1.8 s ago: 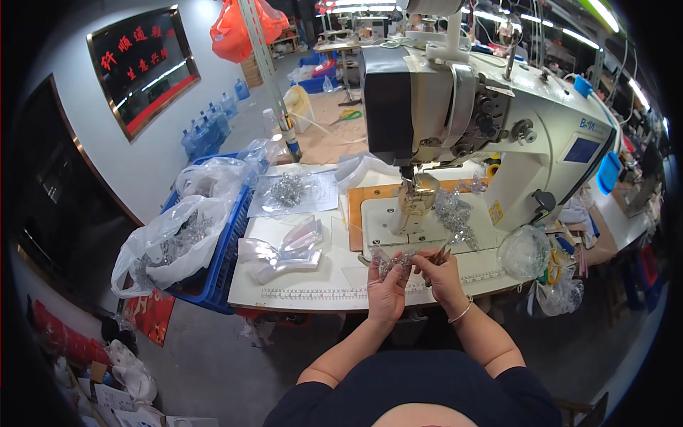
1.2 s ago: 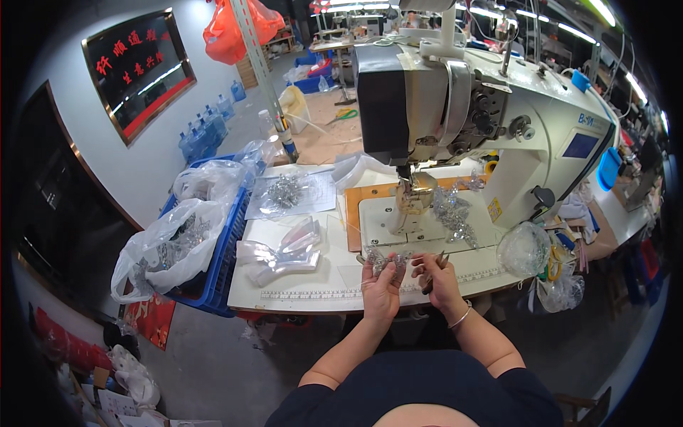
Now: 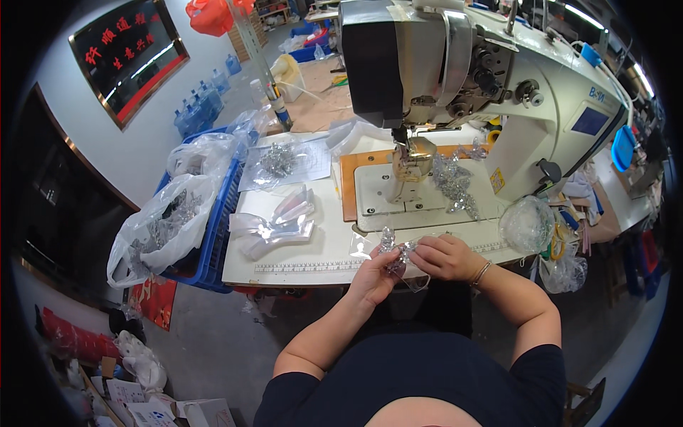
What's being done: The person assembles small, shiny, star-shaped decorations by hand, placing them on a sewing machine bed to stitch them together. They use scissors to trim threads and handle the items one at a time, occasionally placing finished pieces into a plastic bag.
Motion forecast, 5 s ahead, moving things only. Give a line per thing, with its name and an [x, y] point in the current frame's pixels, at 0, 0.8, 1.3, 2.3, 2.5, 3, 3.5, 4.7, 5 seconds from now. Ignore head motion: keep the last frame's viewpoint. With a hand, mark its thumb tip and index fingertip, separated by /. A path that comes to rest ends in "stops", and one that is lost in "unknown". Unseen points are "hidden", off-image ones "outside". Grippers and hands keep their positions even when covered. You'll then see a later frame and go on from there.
silver rhinestone decoration on clear strap: [394, 254] [395, 255] [395, 247] [400, 246] [400, 233] [403, 213] [405, 181] [407, 156] [407, 155]
small metal thread snips: hidden hidden [435, 251] [437, 226] [439, 222] [437, 206] [440, 171] [441, 145] [441, 145]
left hand: [396, 252]/[392, 240] [396, 254]/[394, 240] [389, 260]/[390, 235] [343, 265]/[400, 216] [399, 260]/[400, 216] [394, 220]/[391, 203] [392, 182]/[391, 174] [399, 149]/[393, 143] [399, 148]/[392, 140]
right hand: [427, 264]/[415, 255] [423, 265]/[411, 256] [418, 256]/[414, 246] [418, 246]/[416, 241] [420, 236]/[418, 232] [416, 220]/[416, 215] [417, 188]/[415, 183] [421, 155]/[422, 156] [417, 151]/[421, 150]

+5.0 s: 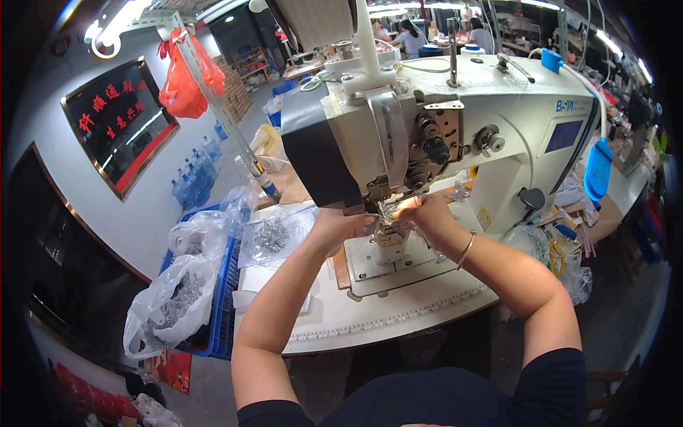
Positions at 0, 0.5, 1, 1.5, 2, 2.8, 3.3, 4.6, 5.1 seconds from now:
silver rhinestone decoration on clear strap: [385, 221] [382, 223] [381, 222] [382, 222] [385, 290] [385, 307] [396, 314] [399, 315] [387, 309]
small metal thread snips: [417, 203] hidden hidden hidden [457, 265] hidden hidden hidden hidden
left hand: [375, 217]/[368, 209] [366, 217]/[366, 214] [364, 213]/[364, 213] [364, 216]/[363, 215] [380, 301]/[377, 280] [386, 323]/[375, 299] [389, 336]/[394, 332] [395, 338]/[398, 337] [380, 321]/[373, 303]
right hand: [395, 215]/[398, 212] [394, 216]/[398, 214] [394, 215]/[396, 212] [394, 216]/[395, 213] [443, 274]/[443, 261] [413, 310]/[410, 300] [427, 326]/[422, 312] [422, 329]/[412, 316] [425, 317]/[441, 287]

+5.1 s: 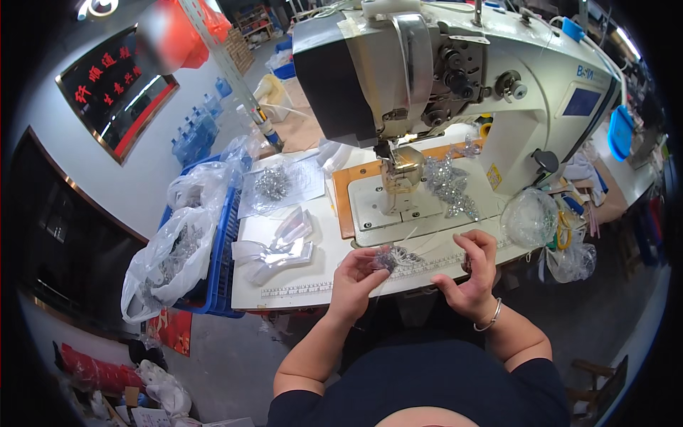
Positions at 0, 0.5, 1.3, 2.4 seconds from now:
left hand: [386, 274]/[379, 253] [384, 279]/[385, 259] [385, 280]/[382, 262] [391, 277]/[393, 265]
right hand: [434, 271]/[453, 239] [419, 271]/[427, 249] [410, 273]/[409, 261] [401, 283]/[406, 256]

